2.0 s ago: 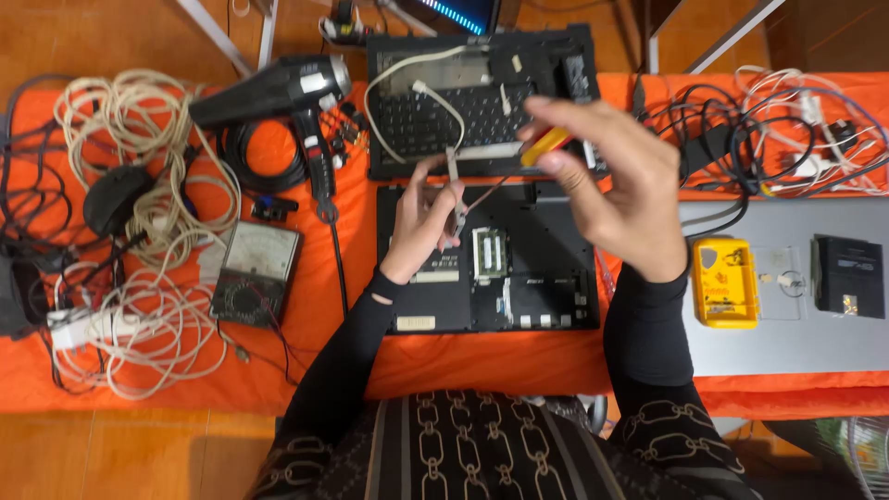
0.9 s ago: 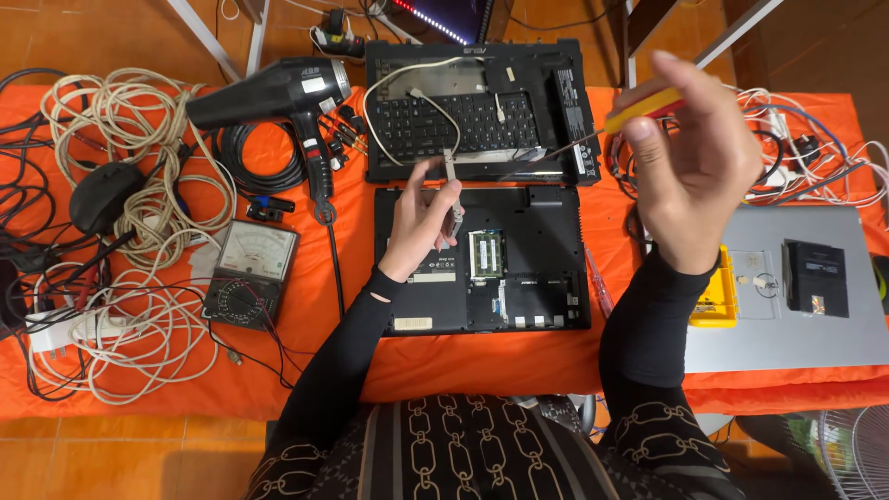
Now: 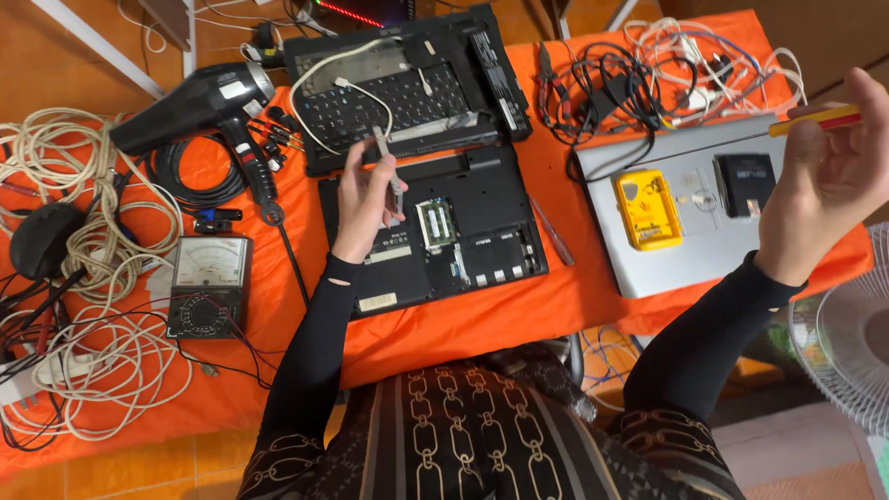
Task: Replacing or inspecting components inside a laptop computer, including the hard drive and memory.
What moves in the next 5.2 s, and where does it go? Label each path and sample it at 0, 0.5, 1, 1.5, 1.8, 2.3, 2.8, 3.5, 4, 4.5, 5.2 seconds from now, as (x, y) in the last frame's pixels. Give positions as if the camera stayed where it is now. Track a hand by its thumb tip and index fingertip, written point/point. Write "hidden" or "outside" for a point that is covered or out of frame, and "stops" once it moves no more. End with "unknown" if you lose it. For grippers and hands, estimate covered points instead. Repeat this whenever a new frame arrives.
yellow-handled screwdriver: (771, 131) (792, 197) (806, 223) (791, 225) (791, 226) (727, 198) (602, 206) (579, 204) stops
silver SSD with white label: (389, 169) (394, 159) (407, 153) (406, 151) (402, 151) (392, 156) (403, 151) (421, 168) (428, 176) stops
dark metal drive caddy: (385, 167) (390, 160) (403, 154) (402, 152) (398, 151) (387, 157) (386, 149) (404, 164) (419, 170) (414, 174) (416, 180)
left hand: (389, 158)/(383, 140) (395, 144)/(395, 123) (405, 137)/(403, 117) (404, 136)/(403, 116) (401, 135)/(401, 115) (384, 144)/(373, 110) (375, 139)/(382, 106) (393, 159)/(432, 149) (414, 167)/(427, 148) (412, 168)/(431, 152) (409, 177)/(427, 155)
right hand: (798, 145)/(841, 97) (860, 198)/outside (868, 229)/outside (852, 229)/outside (850, 229)/outside (774, 205)/(799, 202) (614, 231)/(622, 228) (420, 228)/(442, 124) (419, 220)/(434, 126) (424, 223)/(432, 135) (426, 230)/(437, 145)

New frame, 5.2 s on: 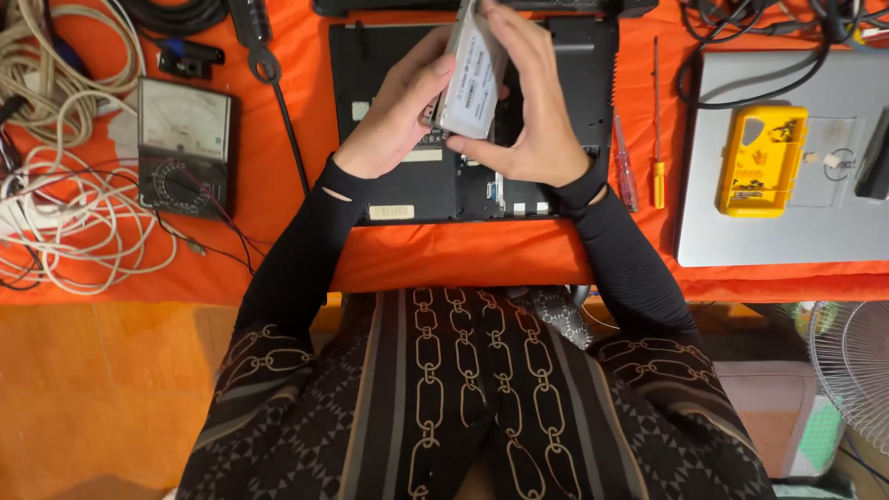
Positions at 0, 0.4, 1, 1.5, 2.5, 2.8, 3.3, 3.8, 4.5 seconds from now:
silver SSD with white label: (472, 76) (474, 70) (599, 17) (587, 15) (527, 35) (522, 41) (514, 45) stops
dark metal drive caddy: (451, 69) (452, 64) (454, 59) (436, 36) (437, 36) (433, 41) (428, 43) (428, 39) (418, 37)
left hand: (442, 65)/(478, 25) (445, 66)/(481, 30) (423, 34)/outside (389, 6)/outside (442, 57)/outside (449, 62)/outside (453, 67)/outside (455, 67)/outside (415, 27)/outside
right hand: (450, 142)/(495, 21) (450, 144)/(497, 24) (587, 84)/outside (650, 2)/outside (529, 59)/outside (530, 57)/outside (527, 57)/outside stops

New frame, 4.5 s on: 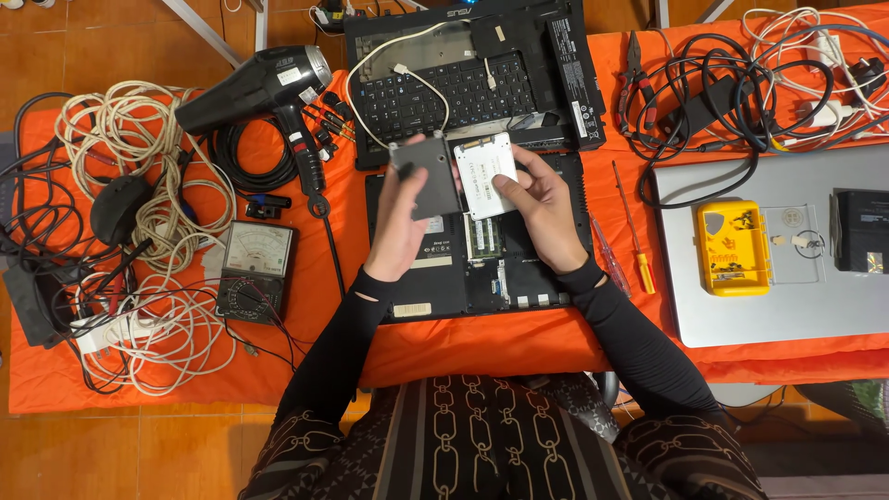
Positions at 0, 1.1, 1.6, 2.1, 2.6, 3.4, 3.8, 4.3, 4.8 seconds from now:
silver SSD with white label: (486, 175) (477, 201) (498, 203) stops
dark metal drive caddy: (425, 178) (299, 158) (240, 167) (237, 168) (202, 181) (330, 172) (353, 178) (365, 176) (387, 174)
black hair dryer: (264, 86) (264, 86) (264, 86) (261, 83) (351, 25) (509, 179) (526, 179) (536, 176) (543, 170)
left hand: (422, 172)/(423, 137) (246, 154)/(268, 99) (191, 184)/(190, 134) (193, 186)/(191, 139) (168, 211)/(148, 164) (316, 191)/(303, 135) (366, 209)/(335, 138) (401, 203)/(348, 146) (410, 196)/(370, 157)
right hand: (501, 180)/(499, 146) (491, 177)/(496, 164) (316, 130)/(328, 113) (280, 128)/(314, 125) (361, 112)/(379, 89) (512, 238)/(509, 229) (515, 235)/(522, 229) (522, 231)/(527, 227) (523, 228)/(526, 228)

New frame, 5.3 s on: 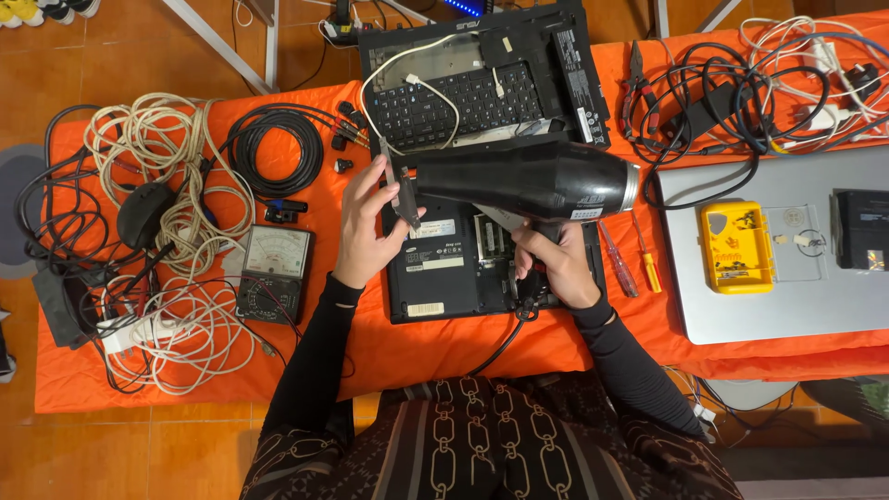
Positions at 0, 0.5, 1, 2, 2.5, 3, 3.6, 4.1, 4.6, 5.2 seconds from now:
dark metal drive caddy: (401, 187) (394, 185) (393, 191) (388, 184) (393, 186) (398, 194) (370, 189) (361, 189) (343, 183) (352, 191)
black hair dryer: (536, 179) (528, 181) (524, 186) (519, 185) (530, 177) (529, 177) (527, 183) stops
left hand: (419, 211)/(394, 182) (417, 207)/(378, 175) (420, 214)/(373, 171) (416, 207)/(371, 164) (418, 210)/(373, 174) (425, 216)/(379, 174) (363, 211)/(353, 166) (343, 194)/(350, 163) (325, 187)/(332, 163) (336, 204)/(358, 176)

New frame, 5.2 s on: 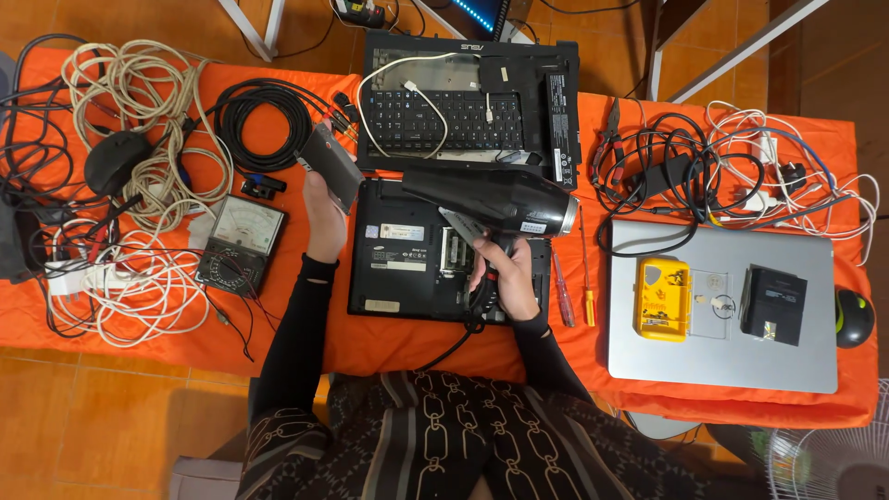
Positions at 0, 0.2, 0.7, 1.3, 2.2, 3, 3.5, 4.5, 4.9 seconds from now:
silver SSD with white label: (463, 225) (463, 225) (463, 225) (463, 225) hidden hidden hidden (510, 193) (516, 189)
dark metal drive caddy: (331, 167) (337, 166) (360, 158) (365, 156) (384, 157) (355, 132) (394, 114) (439, 101) (439, 101)
black hair dryer: (497, 200) (495, 201) (494, 200) (496, 199) (507, 202) (499, 204) (506, 196) (622, 240) (623, 238)
left hand: (311, 176)/(339, 153) (323, 174)/(342, 148) (365, 183)/(344, 134) (375, 183)/(350, 134) (391, 182)/(385, 138) (332, 148)/(339, 117) (363, 122)/(381, 126) (500, 252)/(484, 161) (506, 232)/(494, 153)
right hand: (480, 239)/(478, 243) (480, 241)/(476, 246) (478, 242)/(475, 246) (480, 239)/(477, 244) (488, 243)/(487, 246) (479, 245)/(477, 250) (486, 237)/(486, 238) (582, 267)/(581, 263) (582, 266)/(582, 261)

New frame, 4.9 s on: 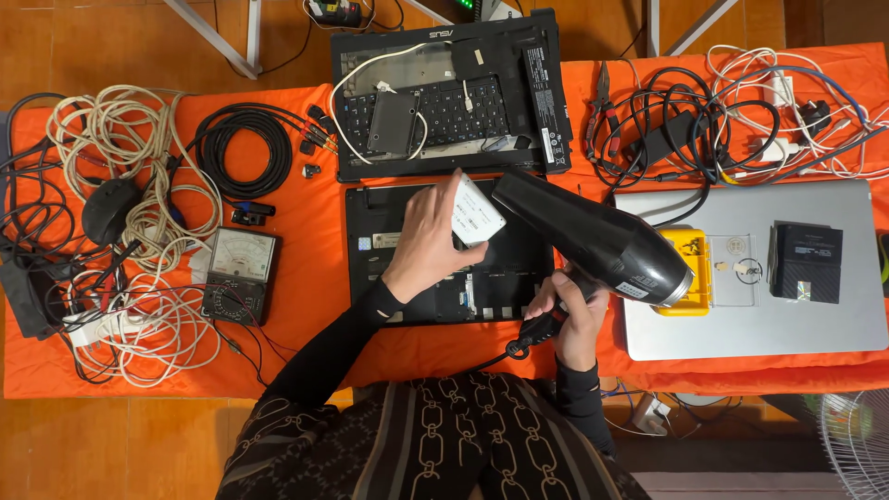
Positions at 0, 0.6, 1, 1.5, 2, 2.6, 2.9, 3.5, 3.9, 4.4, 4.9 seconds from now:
silver SSD with white label: (475, 212) (378, 182) (339, 178) (336, 185) (336, 178) (331, 186) (326, 185) (325, 183) (334, 186) (344, 192) (357, 205)
black hair dryer: (597, 242) (553, 194) (506, 183) (494, 191) (479, 203) (482, 206) (483, 206) (483, 205) (486, 203) (493, 200) (497, 203)
left hand: (483, 247)/(455, 173) (394, 194)/(358, 148) (345, 186)/(323, 165) (322, 191)/(327, 174) (332, 196)/(326, 169) (326, 205)/(330, 163) (328, 197)/(331, 166) (291, 198)/(331, 161) (336, 206)/(317, 157) (357, 218)/(328, 158) (353, 215)/(368, 176)
right hand: (560, 276)/(560, 271) (521, 240)/(520, 241) (484, 231)/(487, 230) (485, 242)/(481, 241) (472, 253)/(469, 249) (472, 255)/(467, 252) (472, 256)/(468, 256) (472, 254)/(468, 258) (470, 253)/(471, 253) (476, 250)/(475, 260) (478, 251)/(476, 251)

